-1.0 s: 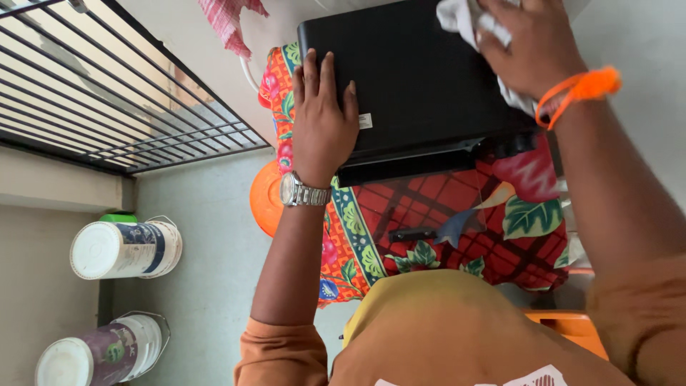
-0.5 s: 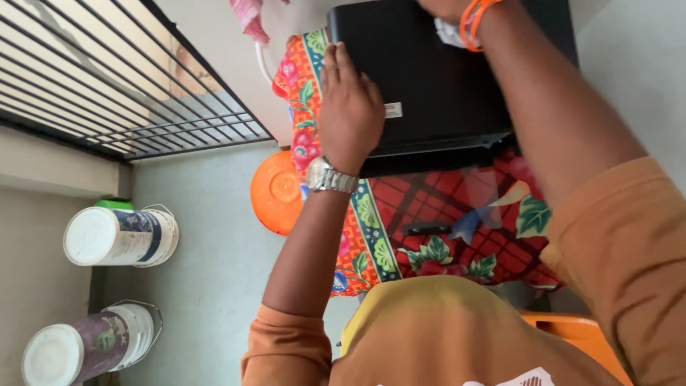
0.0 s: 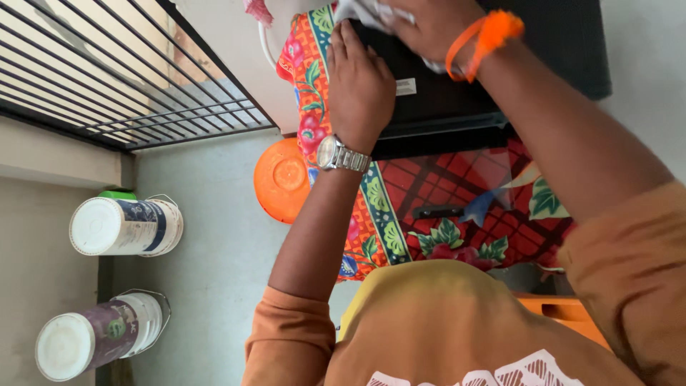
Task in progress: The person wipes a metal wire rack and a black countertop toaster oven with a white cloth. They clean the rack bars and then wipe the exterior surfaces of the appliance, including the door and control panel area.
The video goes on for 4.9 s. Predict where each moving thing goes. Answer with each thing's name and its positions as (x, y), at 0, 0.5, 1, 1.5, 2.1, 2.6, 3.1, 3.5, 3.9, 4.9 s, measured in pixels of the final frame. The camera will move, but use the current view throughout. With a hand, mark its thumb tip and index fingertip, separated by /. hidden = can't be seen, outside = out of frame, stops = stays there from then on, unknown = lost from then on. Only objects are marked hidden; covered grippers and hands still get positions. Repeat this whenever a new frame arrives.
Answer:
white cloth: (375, 15) (422, 171) (439, 182) (480, 173) (539, 140) (546, 91) (471, 126) (558, 107) (449, 137) (504, 127)
glass toaster oven door with black handle: (445, 181) (445, 181) (445, 181) (449, 161) (478, 107) (486, 115) stops
left hand: (371, 52)/(343, 21) (390, 68)/(372, 35) (388, 69)/(371, 36) (451, 195)/(439, 166) (451, 123)/(447, 109) (463, 123)/(459, 83) (473, 130)/(470, 86) (473, 129)/(471, 85) (469, 131)/(468, 88) (466, 134)/(465, 90)
right hand: (384, 19)/(384, 8) (431, 195)/(423, 174) (447, 212)/(436, 183) (503, 184)/(490, 167) (550, 141)/(570, 133) (539, 113)/(586, 95) (424, 139)/(432, 120) (512, 126)/(534, 104) (412, 154)/(420, 135) (396, 153)/(403, 143)

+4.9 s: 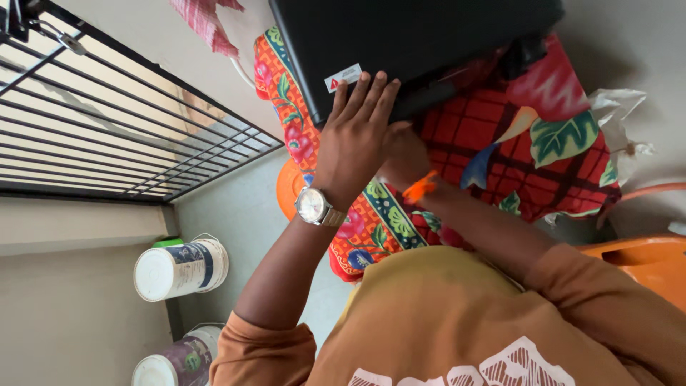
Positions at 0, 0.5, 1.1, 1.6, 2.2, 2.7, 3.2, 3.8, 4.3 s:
white cloth: (461, 97) (490, 83) (488, 88) (487, 92) (417, 129) (438, 122) (469, 97) (485, 93) (498, 89)
right hand: (369, 149)/(374, 137) (433, 113)/(453, 83) (353, 162)/(351, 137) (451, 109)/(457, 90) (362, 148)/(368, 118) (411, 131)/(415, 116) (407, 117)/(415, 102) (361, 155)/(360, 127) (461, 102)/(471, 85)

